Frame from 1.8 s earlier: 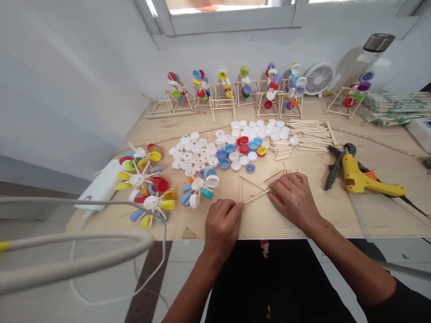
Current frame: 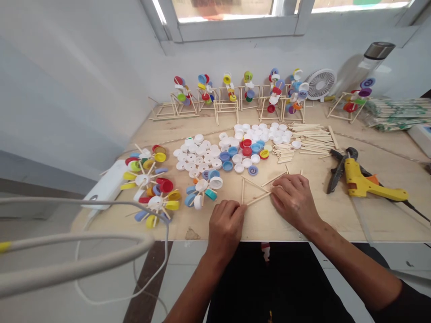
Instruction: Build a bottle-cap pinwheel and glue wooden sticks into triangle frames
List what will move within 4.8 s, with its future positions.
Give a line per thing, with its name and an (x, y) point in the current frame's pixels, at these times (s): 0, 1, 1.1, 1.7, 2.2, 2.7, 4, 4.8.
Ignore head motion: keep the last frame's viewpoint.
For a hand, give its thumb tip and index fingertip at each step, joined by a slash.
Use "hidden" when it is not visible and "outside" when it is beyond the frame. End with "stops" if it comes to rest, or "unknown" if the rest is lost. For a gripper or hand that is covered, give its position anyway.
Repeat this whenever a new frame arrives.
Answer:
left hand: (242, 211)/(247, 210) (242, 211)/(247, 210) (242, 212)/(247, 210) (243, 212)/(248, 211) (237, 219)/(243, 211) (240, 220)/(245, 209) (235, 216)/(241, 207) (241, 207)/(242, 211)
right hand: (274, 191)/(272, 195) (279, 199)/(273, 192) (278, 202)/(272, 194) (277, 201)/(270, 195) (278, 204)/(271, 196) (277, 203)/(270, 196) (289, 196)/(283, 190) (290, 196)/(283, 190)

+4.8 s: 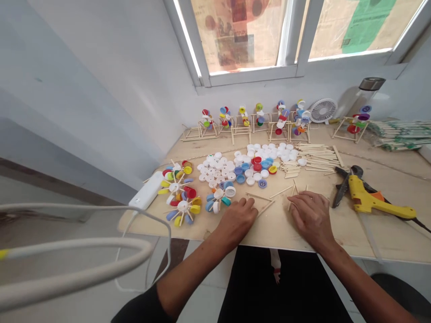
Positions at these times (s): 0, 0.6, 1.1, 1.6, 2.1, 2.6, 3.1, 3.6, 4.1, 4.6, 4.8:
wooden stick triangle frame: (259, 205) (239, 205) (228, 205) stops
wooden stick: (281, 192) (281, 192) (281, 192) (281, 192) (282, 194) (280, 212) (280, 216) (279, 207) (272, 202) (273, 207) (272, 207)
wooden stick: hidden (285, 193) (285, 193) (285, 193) (285, 196) (283, 213) (282, 216) (281, 207) (274, 204) (275, 209) (274, 209)
blue, teal and white bottle-cap pinwheel: (219, 196) (212, 195) (199, 194) stops
left hand: (250, 214)/(251, 218) (239, 218)/(239, 224) (227, 217)/(229, 221) (266, 207)/(267, 209) (274, 203)/(274, 202) (269, 221)/(268, 222) (266, 221)/(270, 219) (268, 219)/(274, 213) (265, 214)/(268, 207) (261, 213)/(264, 215) (244, 219)/(246, 212)
right hand: (294, 206)/(287, 200) (294, 205)/(288, 200) (294, 206)/(288, 201) (301, 201)/(296, 195) (301, 201)/(296, 196) (298, 203)/(293, 198) (298, 203)/(293, 199) (295, 204)/(291, 200) (284, 207)/(279, 201) (277, 212)/(271, 207) (277, 213)/(272, 207)

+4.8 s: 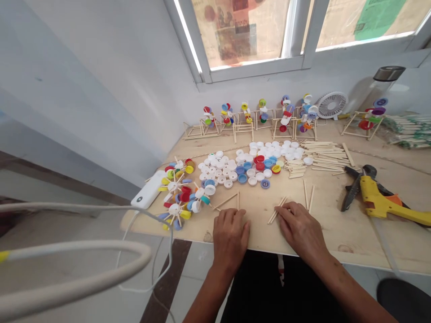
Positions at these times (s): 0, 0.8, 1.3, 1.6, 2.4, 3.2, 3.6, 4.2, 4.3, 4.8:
wooden stick triangle frame: (230, 206) (230, 215) (220, 210) (222, 211) (222, 211) (222, 211) (222, 211) (222, 211) (222, 211) (215, 211)
wooden stick: (275, 210) (276, 210) (275, 211) (277, 210) (284, 211) (287, 212) (282, 212) (289, 208) (291, 210) (342, 211)
wooden stick: (278, 212) (279, 212) (278, 212) (279, 211) (286, 213) (289, 213) (283, 214) (292, 210) (294, 212) (352, 209)
wooden stick: (305, 194) (305, 194) (305, 194) (305, 194) (305, 194) (305, 194) (321, 190) stops
wooden stick: (311, 198) (311, 198) (311, 198) (311, 198) (311, 198) (323, 196) (324, 191) (322, 194) stops
left hand: (245, 222)/(247, 214) (234, 231)/(240, 227) (226, 225)/(229, 219) (262, 225)/(265, 223) (272, 222)/(276, 222) (272, 222)/(275, 222) (272, 223)/(275, 224) (274, 213)/(275, 214) (258, 211)/(263, 207) (232, 212)/(242, 206)
right hand: (281, 216)/(275, 210) (281, 217)/(276, 210) (282, 216)/(275, 211) (283, 217)/(276, 210) (295, 216)/(289, 213) (300, 216)/(294, 211) (312, 209)/(307, 205) (288, 206)/(294, 217) (291, 205)/(297, 217) (352, 208)/(347, 211)

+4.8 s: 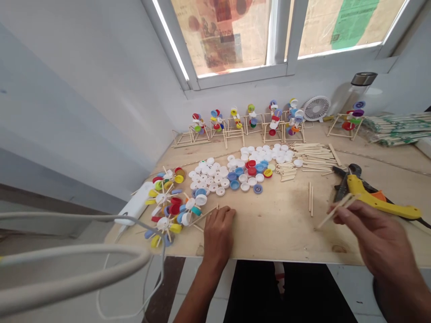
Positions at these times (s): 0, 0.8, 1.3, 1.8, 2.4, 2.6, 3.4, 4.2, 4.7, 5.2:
wooden stick: (333, 212) (293, 209) (285, 211) (284, 213) (284, 216) (285, 216) (286, 215) stops
wooden stick: (342, 209) (298, 210) (299, 209) (295, 212) (298, 213) (300, 214) (298, 220) stops
yellow hot glue gun: (368, 196) (368, 196) (368, 196) (368, 196) (368, 196) (368, 196) (365, 199) (342, 217) (321, 218) (320, 217)
left hand: (226, 221)/(236, 213) (290, 224)/(290, 209) (280, 220)/(285, 215) (280, 222)/(284, 218) (280, 223)/(285, 219) (281, 224)/(285, 218) (280, 221)/(288, 209) (283, 218)/(290, 210) stops
right hand: (342, 208)/(338, 211) (289, 209)/(295, 217) (300, 210)/(299, 213) (298, 214)/(299, 218) (301, 213)/(302, 220) (302, 215)/(302, 219) (377, 208)/(367, 191) (335, 224)/(329, 221) (316, 224)/(320, 229) (314, 222)/(317, 227)

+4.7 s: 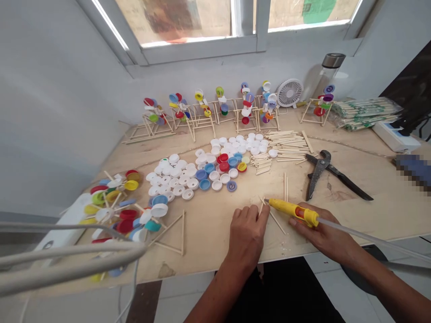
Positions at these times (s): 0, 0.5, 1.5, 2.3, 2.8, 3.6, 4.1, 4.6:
yellow hot glue gun: (297, 212) (296, 211) (296, 214) (376, 205) (335, 186) (328, 190) stops
right hand: (292, 219)/(296, 223) (291, 218)/(294, 221) (291, 219)/(296, 224) (344, 210)/(339, 195) (342, 191)/(334, 180) (277, 223)/(272, 221) (275, 217)/(270, 218) (276, 215)/(272, 218)

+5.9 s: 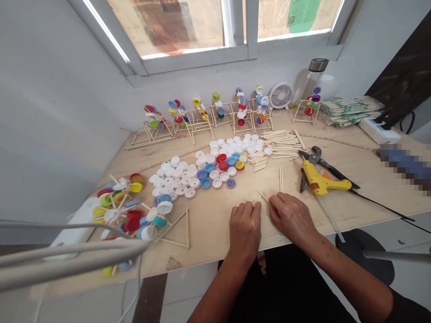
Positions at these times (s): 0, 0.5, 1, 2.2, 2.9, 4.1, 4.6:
left hand: (256, 210)/(260, 207) (256, 210)/(260, 206) (246, 223)/(251, 214) (249, 227)/(254, 220) stops
right hand: (274, 204)/(273, 209) (276, 203)/(275, 208) (289, 213)/(286, 210) (289, 217)/(283, 215) (288, 216)/(283, 214) (288, 193)/(292, 198) (294, 186)/(297, 193)

